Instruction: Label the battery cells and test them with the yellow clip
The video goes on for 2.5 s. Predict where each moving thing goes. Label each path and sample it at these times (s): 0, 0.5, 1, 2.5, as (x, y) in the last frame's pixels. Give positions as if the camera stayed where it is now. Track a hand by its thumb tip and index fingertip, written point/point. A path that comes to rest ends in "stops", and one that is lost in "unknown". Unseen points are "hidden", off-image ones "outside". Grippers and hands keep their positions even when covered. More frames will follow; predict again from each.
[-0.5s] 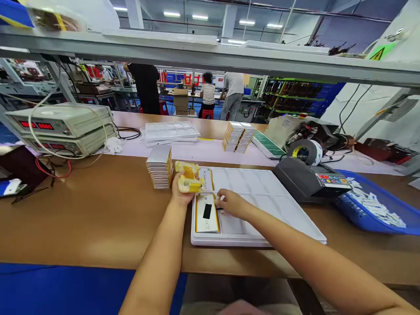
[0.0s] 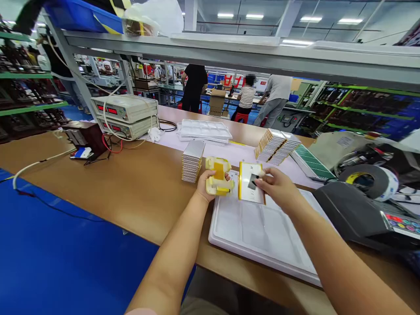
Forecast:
yellow test clip: (219, 176) (225, 181) (216, 181) (227, 184)
yellow-edged battery cell with black label: (251, 182) (223, 174) (217, 174) hidden
yellow-edged silver battery cell: (234, 182) (234, 182) (234, 182) (225, 179)
left hand: (216, 172)/(226, 167) (212, 162)/(229, 164) (215, 159)/(221, 167) (230, 177)/(235, 167)
right hand: (252, 181)/(259, 178) (251, 169)/(256, 168) (243, 176)/(243, 174) (276, 188)/(274, 192)

